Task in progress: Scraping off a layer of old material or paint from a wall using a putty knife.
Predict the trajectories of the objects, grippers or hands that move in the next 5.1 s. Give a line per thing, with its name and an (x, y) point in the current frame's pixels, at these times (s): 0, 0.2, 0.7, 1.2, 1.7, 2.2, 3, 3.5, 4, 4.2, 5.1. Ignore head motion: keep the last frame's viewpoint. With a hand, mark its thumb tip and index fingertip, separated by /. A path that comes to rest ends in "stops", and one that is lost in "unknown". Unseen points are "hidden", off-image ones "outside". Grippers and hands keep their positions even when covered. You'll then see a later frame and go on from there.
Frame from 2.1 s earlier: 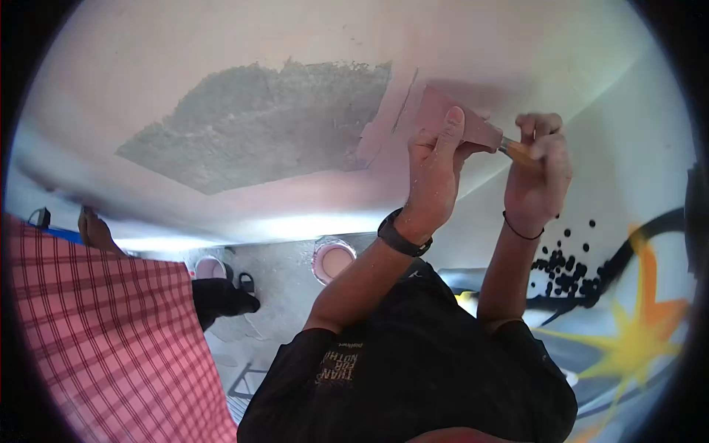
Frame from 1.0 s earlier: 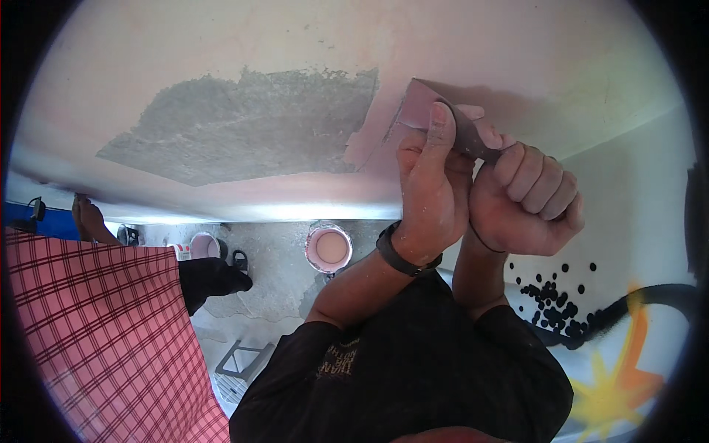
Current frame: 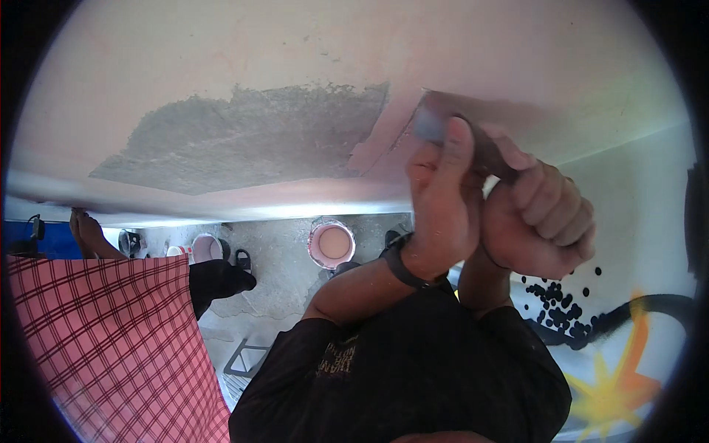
putty knife with wooden handle: (483, 151) (489, 155) (496, 165) (487, 156) (467, 146) (450, 145) (454, 136) (424, 149) (339, 241) (334, 253) (348, 185)
left hand: (446, 124)/(499, 132) (450, 127)/(503, 135) (458, 136)/(508, 148) (450, 134)/(498, 134) (411, 127)/(478, 128) (407, 124)/(478, 129) (388, 117)/(463, 116) (370, 129)/(435, 129) (336, 238)/(351, 245) (335, 250)/(342, 261) (353, 185)/(357, 196)
right hand: (590, 228)/(557, 235) (593, 226)/(563, 236) (589, 234)/(560, 242) (588, 230)/(558, 237) (583, 225)/(553, 236) (580, 232)/(547, 240) (585, 223)/(555, 235) (553, 223)/(523, 241) (333, 270)/(335, 255) (326, 263)/(328, 265) (330, 215)/(336, 218)

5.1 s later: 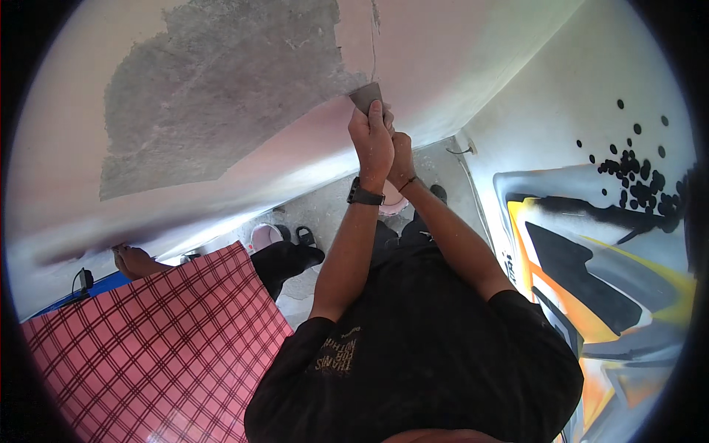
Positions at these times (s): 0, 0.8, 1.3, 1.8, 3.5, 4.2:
right hand: (368, 146)/(375, 148) (369, 153)/(375, 147) (372, 149)/(377, 151) (372, 148)/(376, 149) (371, 149)/(378, 153) (354, 158)/(363, 156)

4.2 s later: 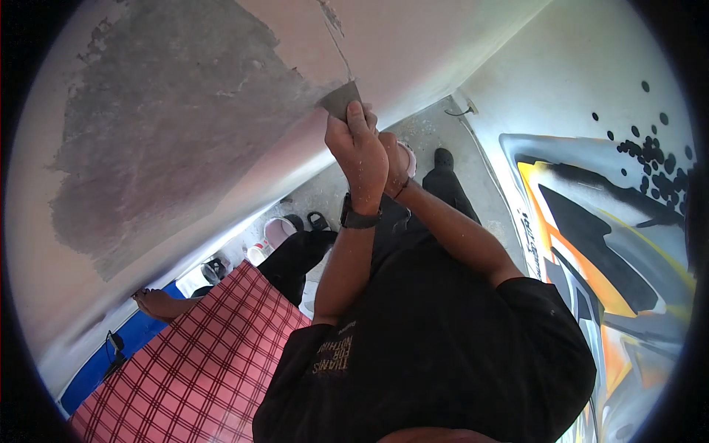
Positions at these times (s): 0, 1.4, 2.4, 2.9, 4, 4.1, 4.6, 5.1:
putty knife with wooden handle: (350, 110) (355, 104) (364, 96) (368, 93) (366, 87) (369, 93) (363, 93) (369, 89)
left hand: (350, 103)/(365, 116) (356, 99)/(371, 115) (365, 91)/(381, 106) (371, 87)/(386, 100) (365, 80)/(382, 91) (367, 85)/(382, 95) (359, 82)/(377, 95) (370, 80)/(385, 88)
right hand: (347, 157)/(356, 151) (355, 159)/(367, 155) (364, 153)/(372, 148) (371, 147)/(380, 147) (369, 146)/(377, 136) (371, 144)/(377, 135) (368, 151)/(377, 145) (374, 144)/(385, 141)

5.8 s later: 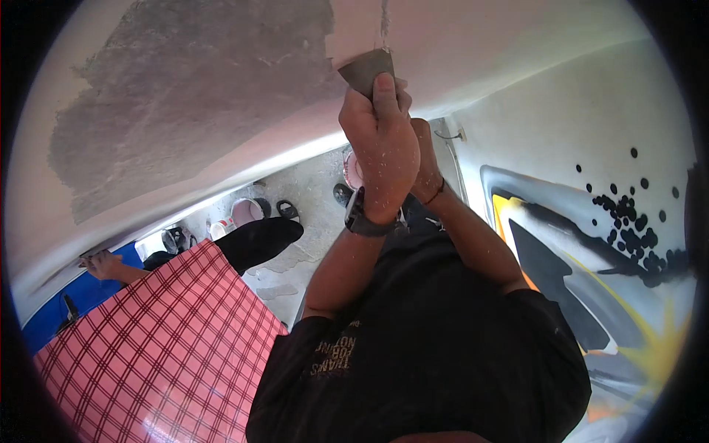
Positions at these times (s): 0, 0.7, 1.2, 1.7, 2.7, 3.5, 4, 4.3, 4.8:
putty knife with wooden handle: (379, 83) (375, 87) (372, 87) (375, 88) (382, 90) (368, 88) (365, 83) (369, 79) (365, 73)
left hand: (383, 77)/(399, 92) (381, 77)/(395, 91) (379, 76)/(395, 91) (380, 76)/(395, 94) (385, 78)/(401, 93) (369, 77)/(394, 91) (368, 68)/(392, 85) (377, 66)/(396, 87) (373, 62)/(390, 84)
right hand: (371, 145)/(383, 144) (372, 143)/(381, 142) (367, 143)/(378, 139) (369, 145)/(377, 140) (376, 139)/(383, 139) (385, 136)/(389, 139) (380, 130)/(385, 133) (375, 132)/(384, 137) (369, 132)/(375, 133)

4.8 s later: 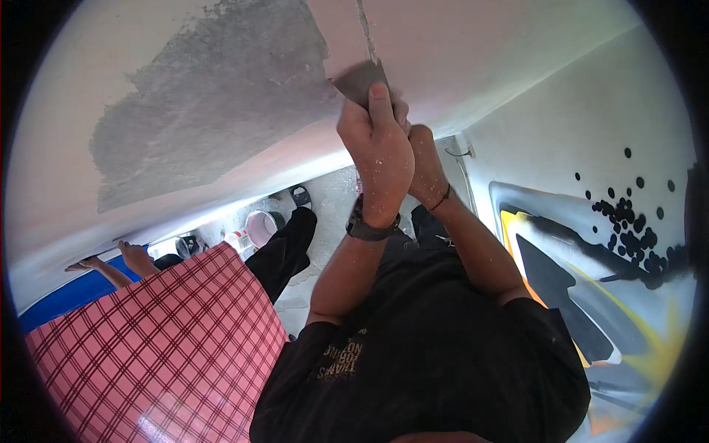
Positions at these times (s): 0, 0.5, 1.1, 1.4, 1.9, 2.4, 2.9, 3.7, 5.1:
putty knife with wooden handle: (373, 92) (353, 34) (420, 94) (413, 92) (444, 42) (422, 170) (429, 197) (402, 97) (391, 93)
left hand: (380, 82)/(395, 101) (363, 38)/(394, 75) (435, 84)/(450, 106) (420, 86)/(436, 112) (467, 44)/(482, 86) (418, 162)/(434, 169) (425, 183)/(440, 176) (405, 90)/(422, 98) (388, 82)/(412, 102)
right hand: (378, 146)/(384, 147) (367, 126)/(379, 125) (412, 150)/(422, 97) (408, 155)/(412, 138) (416, 145)/(422, 91) (431, 202)/(431, 205) (436, 208)/(431, 219) (410, 132)/(407, 138) (404, 129)/(394, 112)

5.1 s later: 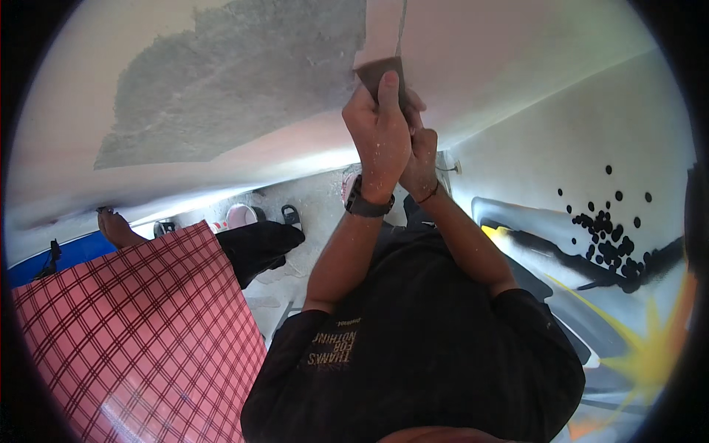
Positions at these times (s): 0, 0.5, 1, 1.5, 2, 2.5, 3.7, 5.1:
putty knife with wooden handle: (389, 89) (389, 78) (386, 103) (374, 133) (372, 107) (384, 105) (398, 115) (399, 115)
left hand: (388, 75)/(407, 97) (388, 65)/(409, 93) (385, 90)/(403, 109) (372, 120)/(386, 127) (373, 103)/(387, 117) (386, 101)/(396, 117) (399, 106)/(409, 120) (403, 106)/(413, 123)
right hand: (396, 124)/(388, 109) (383, 125)/(380, 109) (391, 134)/(388, 118) (377, 166)/(378, 165) (368, 139)/(372, 145) (378, 138)/(382, 144) (384, 146)/(390, 147) (380, 147)/(387, 147)

